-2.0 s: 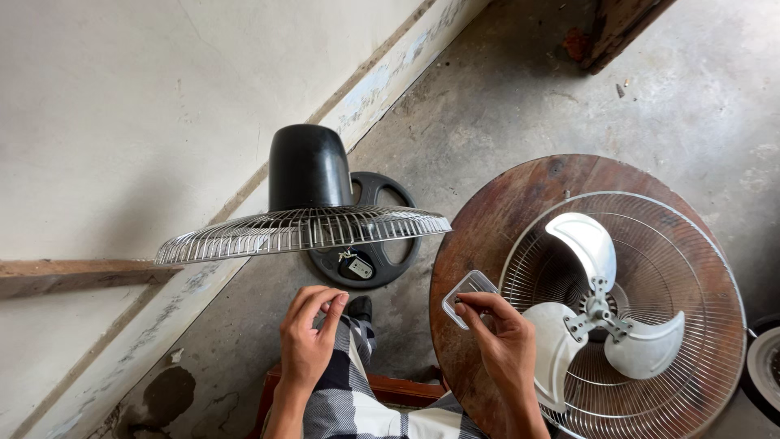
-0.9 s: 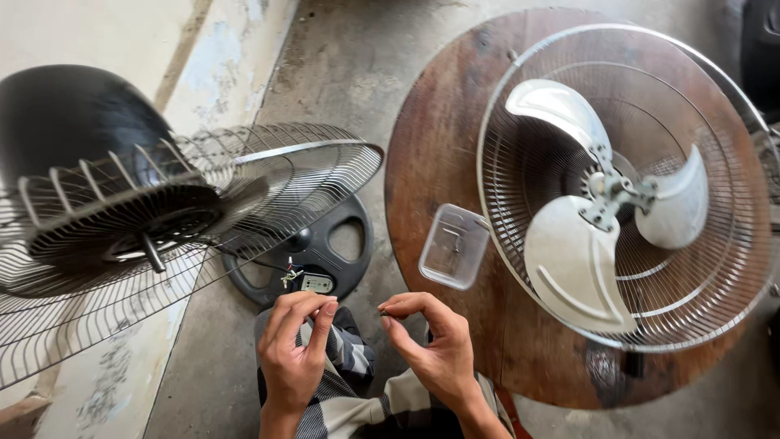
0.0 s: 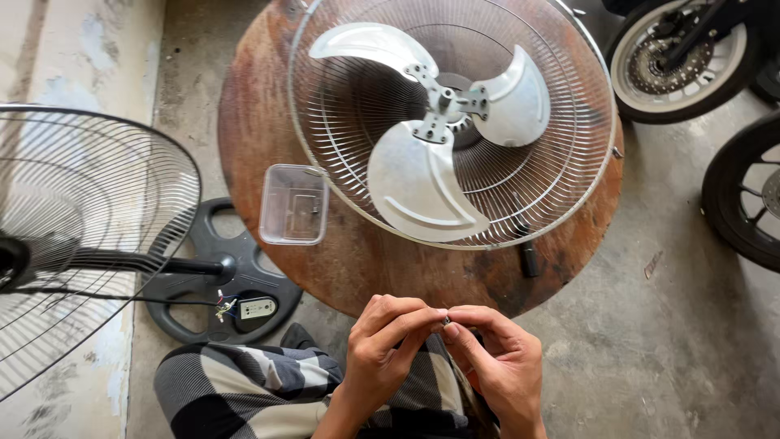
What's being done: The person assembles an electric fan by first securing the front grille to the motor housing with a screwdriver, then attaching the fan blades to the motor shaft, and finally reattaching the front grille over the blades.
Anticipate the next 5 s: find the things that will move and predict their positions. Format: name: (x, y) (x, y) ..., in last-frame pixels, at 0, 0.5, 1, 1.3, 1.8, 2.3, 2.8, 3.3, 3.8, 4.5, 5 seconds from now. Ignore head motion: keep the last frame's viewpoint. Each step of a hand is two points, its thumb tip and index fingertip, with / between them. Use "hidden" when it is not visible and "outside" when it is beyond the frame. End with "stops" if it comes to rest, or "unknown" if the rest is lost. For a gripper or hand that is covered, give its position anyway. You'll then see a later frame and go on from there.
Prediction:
black-handled screwdriver: (526, 248) (526, 248) (532, 239) (535, 251) (511, 315) (369, 345) (163, 374) (100, 351) (99, 320) (106, 330) (92, 329)
small metal screw: (446, 320) (512, 282) (529, 265) (517, 262) (432, 301) (215, 415) outside outside outside outside outside
left hand: (434, 321)/(438, 308) (501, 284)/(509, 271) (520, 271)/(523, 252) (509, 267)/(512, 249) (429, 306)/(424, 295) (222, 422)/(205, 417) outside outside outside outside outside
right hand: (453, 331)/(450, 313) (523, 291)/(521, 281) (530, 248)/(551, 231) (544, 253)/(554, 240) (528, 340)/(528, 325) (369, 406)/(353, 352) outside/(62, 437) outside outside outside outside

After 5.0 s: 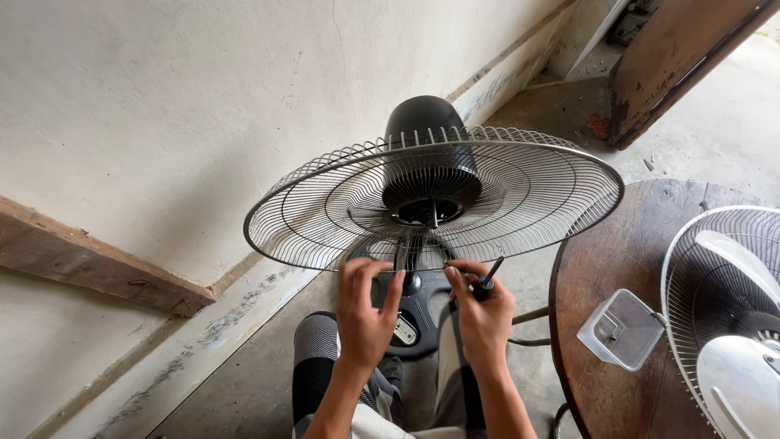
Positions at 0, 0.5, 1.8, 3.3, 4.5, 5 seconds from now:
black-handled screwdriver: (486, 283) (473, 232) (461, 216) (468, 213) stops
left hand: (402, 274)/(389, 266) (418, 208)/(410, 183) (424, 181)/(410, 145) (428, 183)/(421, 138) (430, 192)/(418, 138) (430, 201)/(421, 154)
right hand: (450, 273)/(449, 266) (446, 218)/(450, 209) (438, 187)/(443, 184) (445, 177)/(452, 174) stops

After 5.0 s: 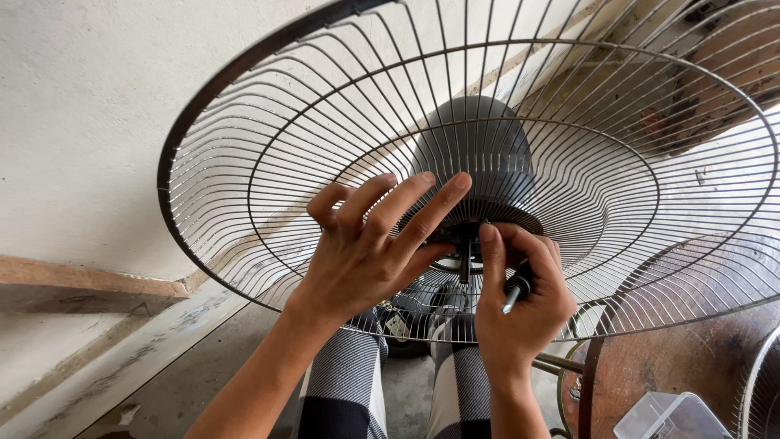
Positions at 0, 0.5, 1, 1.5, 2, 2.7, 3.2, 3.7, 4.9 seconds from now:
black-handled screwdriver: (518, 287) (536, 273) (545, 263) (540, 265) (521, 277) (521, 276) (521, 272) (498, 283) (509, 272)
left hand: (458, 254)/(461, 197) (470, 274)/(470, 185) (480, 263)/(473, 185) (457, 221)/(468, 176) (455, 222)/(463, 175) (458, 218)/(461, 170) (461, 218)/(462, 176) (456, 228)/(468, 179) (478, 215)/(469, 169)
right hand: (490, 230)/(495, 230) (494, 227)/(505, 223) (496, 224)/(507, 221) (499, 220)/(508, 218) (491, 222)/(498, 216) (496, 219)/(504, 210) (494, 221)/(500, 217) stops

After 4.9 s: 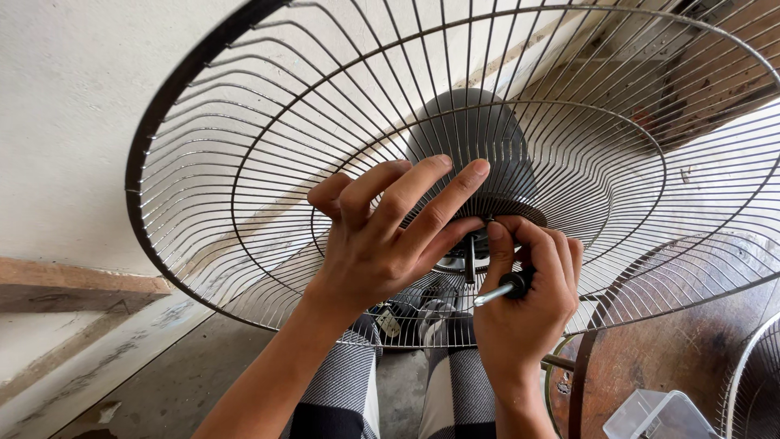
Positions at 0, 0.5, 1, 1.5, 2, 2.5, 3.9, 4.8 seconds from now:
black-handled screwdriver: (512, 285) (527, 280) (530, 292) (524, 289) (518, 290) (516, 294) (486, 303) (514, 298)
left hand: (480, 224)/(474, 178) (474, 224)/(478, 176) (474, 223)/(477, 171) (476, 226)/(468, 173) (477, 226)/(470, 175) (476, 230)/(471, 181) (461, 262)/(463, 258) (475, 283)/(474, 265)
right hand: (494, 227)/(502, 227) (498, 228)/(498, 225) (502, 225)/(510, 218) (511, 298)/(529, 270) (504, 298)/(521, 267) (508, 304)/(535, 290) (511, 303)/(480, 303) (507, 311)/(516, 282)

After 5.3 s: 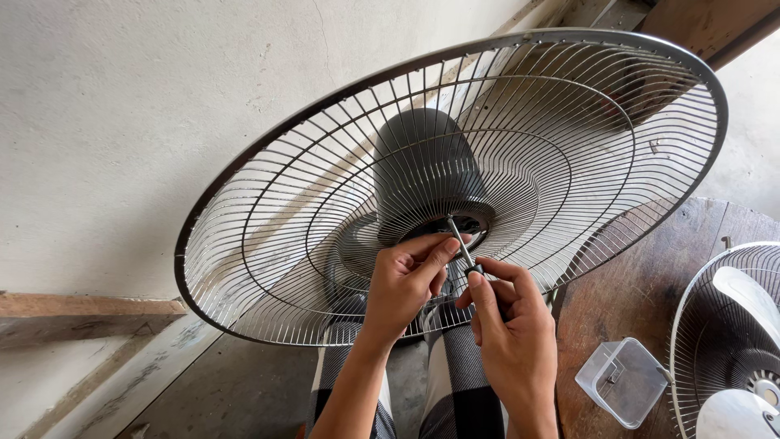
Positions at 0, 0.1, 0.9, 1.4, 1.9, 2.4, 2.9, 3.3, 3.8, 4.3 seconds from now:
left hand: (453, 246)/(466, 239) (454, 243)/(467, 240) (451, 240)/(459, 247) (443, 267)/(448, 248) (448, 271)/(453, 253) (455, 275)/(436, 229) (451, 269)/(435, 224) stops
right hand: (476, 278)/(476, 266) (479, 277)/(472, 267) (466, 299)/(477, 284) (481, 295)/(469, 286) (487, 285)/(469, 281) (475, 288)/(486, 273) (475, 280)/(487, 267) (482, 281)/(466, 288) (474, 277)/(491, 268) (477, 274)/(485, 270)

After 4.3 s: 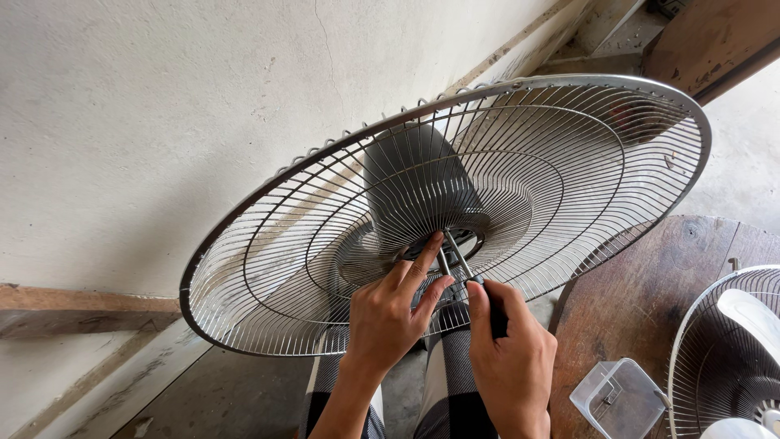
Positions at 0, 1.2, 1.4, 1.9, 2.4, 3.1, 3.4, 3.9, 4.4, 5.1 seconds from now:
black-handled screwdriver: (474, 280) (470, 286) (468, 286) (466, 291) (469, 290) (462, 294) stops
left hand: (450, 283)/(437, 237) (438, 276)/(441, 264) (441, 277)/(450, 269) (444, 289)/(455, 278) (445, 286)/(455, 272) (450, 290)/(461, 282) (449, 291)/(456, 285) (451, 287)/(459, 283) (456, 289)/(459, 292) (453, 290)/(467, 292)
right hand: (474, 291)/(483, 286) (471, 298)/(482, 285) (474, 299)/(469, 293) (485, 292)/(454, 296) (469, 310)/(477, 296) (481, 299)/(445, 302) (485, 296)/(446, 307) (485, 297)/(443, 306) (479, 306)/(451, 305) (471, 351)/(473, 331)

